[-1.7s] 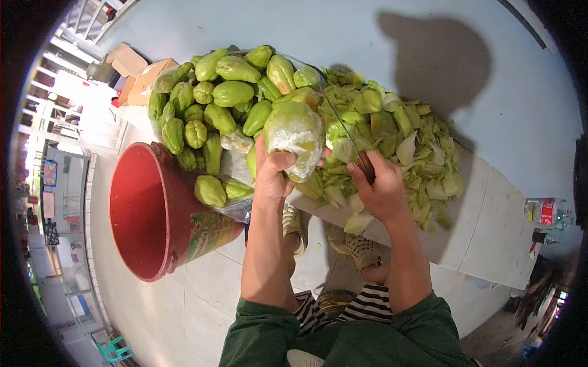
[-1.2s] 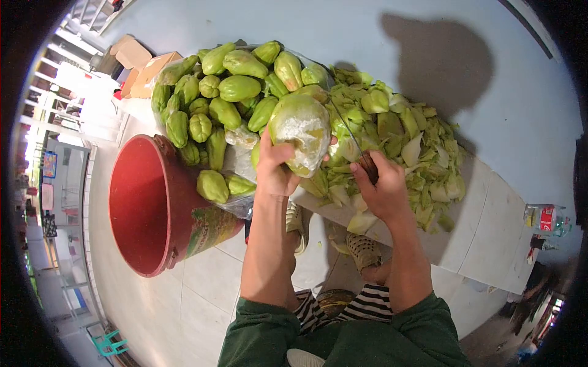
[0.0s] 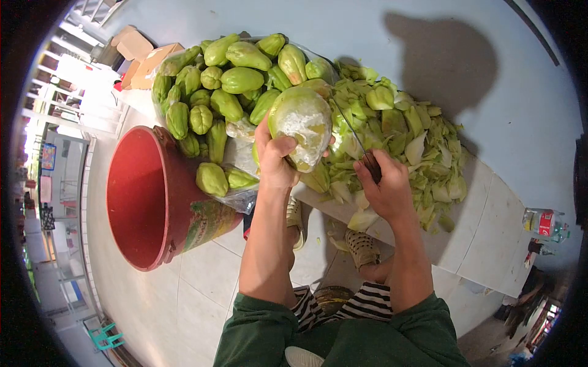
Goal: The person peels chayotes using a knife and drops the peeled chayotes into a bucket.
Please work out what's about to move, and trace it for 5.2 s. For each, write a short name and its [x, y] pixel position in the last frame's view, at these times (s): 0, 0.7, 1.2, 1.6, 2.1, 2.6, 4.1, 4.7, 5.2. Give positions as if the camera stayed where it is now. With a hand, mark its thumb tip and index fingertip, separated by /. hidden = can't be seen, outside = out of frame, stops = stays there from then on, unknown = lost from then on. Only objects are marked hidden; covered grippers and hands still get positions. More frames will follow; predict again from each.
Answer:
large knife with black striped blade: [354, 134] [353, 135] [354, 136] [356, 135] [337, 157] [334, 165] [347, 154] [342, 154] [348, 151]
large green chayote with white mouldy patch: [300, 127] [298, 125] [296, 121] [293, 117] [300, 108] [309, 114] [293, 121] stops
left hand: [292, 143]/[309, 103] [294, 136]/[305, 102] [258, 116]/[295, 96] [283, 140]/[285, 91] [284, 185]/[286, 85] [301, 207]/[294, 92] [299, 165]/[288, 89] unknown
right hand: [357, 165]/[368, 164] [357, 167]/[369, 165] [357, 168]/[369, 166] [358, 171]/[370, 162] [355, 188]/[360, 171] [345, 208]/[355, 179] [358, 195]/[367, 169] stops

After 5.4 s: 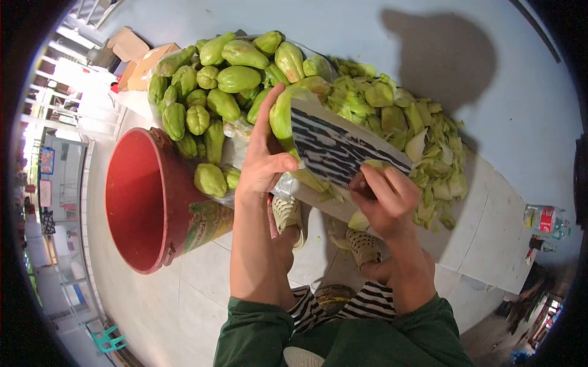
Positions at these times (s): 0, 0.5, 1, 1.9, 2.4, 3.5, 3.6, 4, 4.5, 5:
large knife with black striped blade: [344, 150] [342, 148] [350, 151] [370, 128] [351, 143] [346, 151] [347, 150] [349, 146] [349, 146] [342, 148]
large green chayote with white mouldy patch: [288, 119] [288, 121] [293, 121] [292, 127] [296, 133] [298, 153] [298, 153] [300, 156] [302, 158] [304, 169]
left hand: [301, 166]/[286, 90] [302, 166]/[285, 88] [300, 163]/[285, 89] [249, 113]/[283, 91] [259, 106]/[297, 101] [273, 114]/[302, 118] [276, 115]/[303, 118] [284, 117]/[309, 118] [292, 123]/[318, 126] [298, 129]/[315, 130]
right hand: [357, 193]/[365, 170] [359, 189]/[364, 167] [367, 184]/[375, 168] [370, 171]/[383, 156] [354, 185]/[365, 168] [366, 177]/[359, 182] [367, 177]/[360, 182] [367, 176]/[360, 183] stops

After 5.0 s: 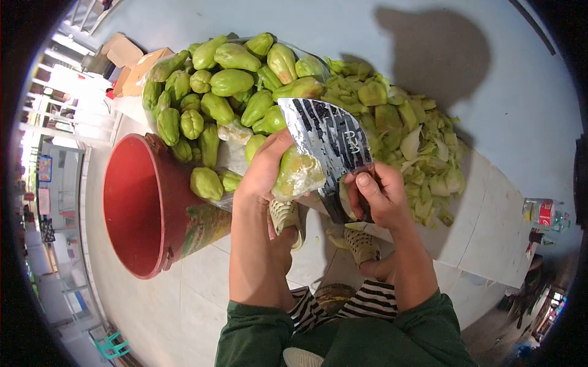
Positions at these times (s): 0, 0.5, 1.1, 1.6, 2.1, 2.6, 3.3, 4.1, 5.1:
large knife with black striped blade: [334, 149] [327, 158] [335, 151] [347, 149] [344, 150] [350, 142] [439, 115] [357, 132] [356, 142]
large green chayote with white mouldy patch: [298, 171] [293, 137] [296, 152] [301, 163] [300, 165] [311, 170] [307, 136] [303, 133] [303, 154]
left hand: [290, 131]/[307, 131] [264, 110]/[285, 111] [274, 112]/[289, 112] [289, 117]/[312, 117] [291, 120]/[314, 121] [306, 127]/[322, 127] [276, 110]/[309, 108] [300, 136]/[302, 107] [260, 116]/[305, 112]
right hand: [356, 175]/[352, 186] [338, 192]/[352, 180] [351, 179]/[356, 184] [368, 175]/[367, 190] [362, 177]/[367, 196] [366, 173]/[367, 191] [428, 142]/[410, 147] [359, 159]/[375, 161] [372, 170]/[364, 181]

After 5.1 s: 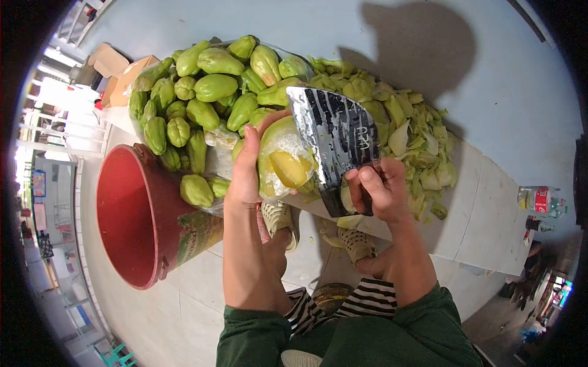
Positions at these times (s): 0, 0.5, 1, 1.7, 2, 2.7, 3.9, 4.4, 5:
large knife with black striped blade: [340, 141] [340, 135] [322, 149] [331, 133] [328, 135] [329, 136] [397, 99] [376, 104] [360, 114]
large green chayote with white mouldy patch: [286, 158] [294, 158] [301, 174] [302, 162] [303, 165] [300, 147] [295, 140] [304, 145] [330, 147]
left hand: [239, 122]/[287, 114] [298, 172]/[296, 120] [314, 206]/[308, 147] [319, 173]/[305, 130] [323, 173]/[308, 131] [333, 159]/[292, 123] [241, 121]/[287, 117] [291, 127]/[288, 119] [349, 152]/[328, 121]
right hand: [357, 170]/[350, 181] [356, 165]/[347, 178] [344, 169]/[341, 185] [346, 163]/[343, 178] [343, 164]/[340, 180] [333, 174]/[345, 182] [392, 127]/[393, 139] [367, 142]/[372, 143] [366, 153]/[377, 151]

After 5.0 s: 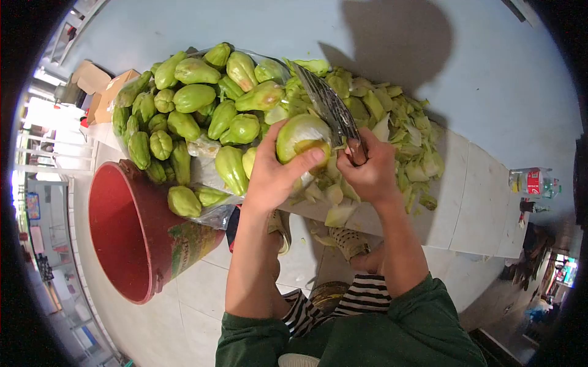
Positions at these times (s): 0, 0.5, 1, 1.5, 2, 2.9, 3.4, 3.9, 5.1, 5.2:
large knife with black striped blade: [334, 112] [339, 117] [293, 164] [312, 136] [341, 111] [312, 139] [333, 115] [288, 174] [310, 133] [301, 142]
large green chayote with white mouldy patch: [304, 149] [279, 133] [281, 125] [282, 143] [267, 139] [269, 143] [259, 139] [272, 129] [244, 137] [244, 137]
left hand: [323, 152]/[302, 122] [236, 116]/[281, 115] [245, 122]/[277, 121] [256, 117]/[288, 122] [226, 124]/[276, 123] [236, 122]/[280, 126] [218, 129]/[264, 117] [235, 124]/[264, 120] [217, 125]/[247, 120] [212, 124]/[245, 115]
right hand: [343, 151]/[354, 149] [340, 154]/[359, 159] [323, 188]/[331, 179] [336, 160]/[342, 153] [341, 146]/[356, 146] [325, 166]/[333, 158] [346, 145]/[356, 145] [319, 186]/[326, 180] [331, 160]/[339, 154] [327, 167]/[332, 161]

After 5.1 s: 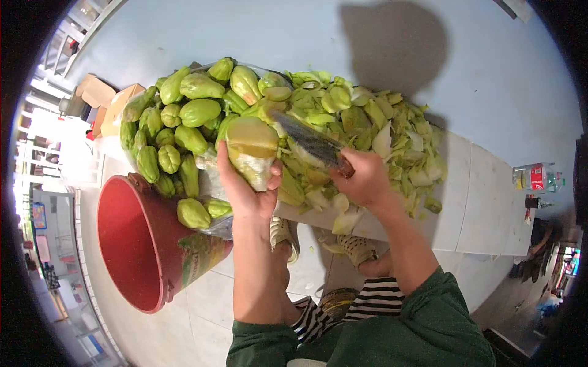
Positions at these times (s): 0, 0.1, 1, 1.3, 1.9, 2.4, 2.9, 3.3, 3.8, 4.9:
large knife with black striped blade: [314, 145] [306, 153] [288, 195] [318, 155] [357, 129] [324, 154] [313, 150] [321, 140] [335, 142] [278, 200]
large green chayote with white mouldy patch: [252, 151] [252, 151] [258, 154] [262, 147] [291, 146] [282, 143] [293, 142] [274, 148] [242, 151] [254, 158]
left hand: [225, 140]/[254, 135] [220, 140]/[252, 130] [216, 145]/[252, 132] [238, 139]/[244, 128] [312, 175]/[282, 121] [295, 166]/[270, 123] [310, 166]/[279, 121] [276, 171]/[270, 120] [206, 162]/[243, 124] [206, 161]/[237, 134]
right hand: [336, 170]/[343, 164] [332, 177]/[337, 170] [321, 213]/[321, 202] [320, 187]/[335, 190] [335, 167]/[350, 182] [324, 180]/[338, 187] [324, 183]/[333, 177] [333, 162]/[344, 165] [325, 166]/[340, 166] [306, 211]/[308, 203]

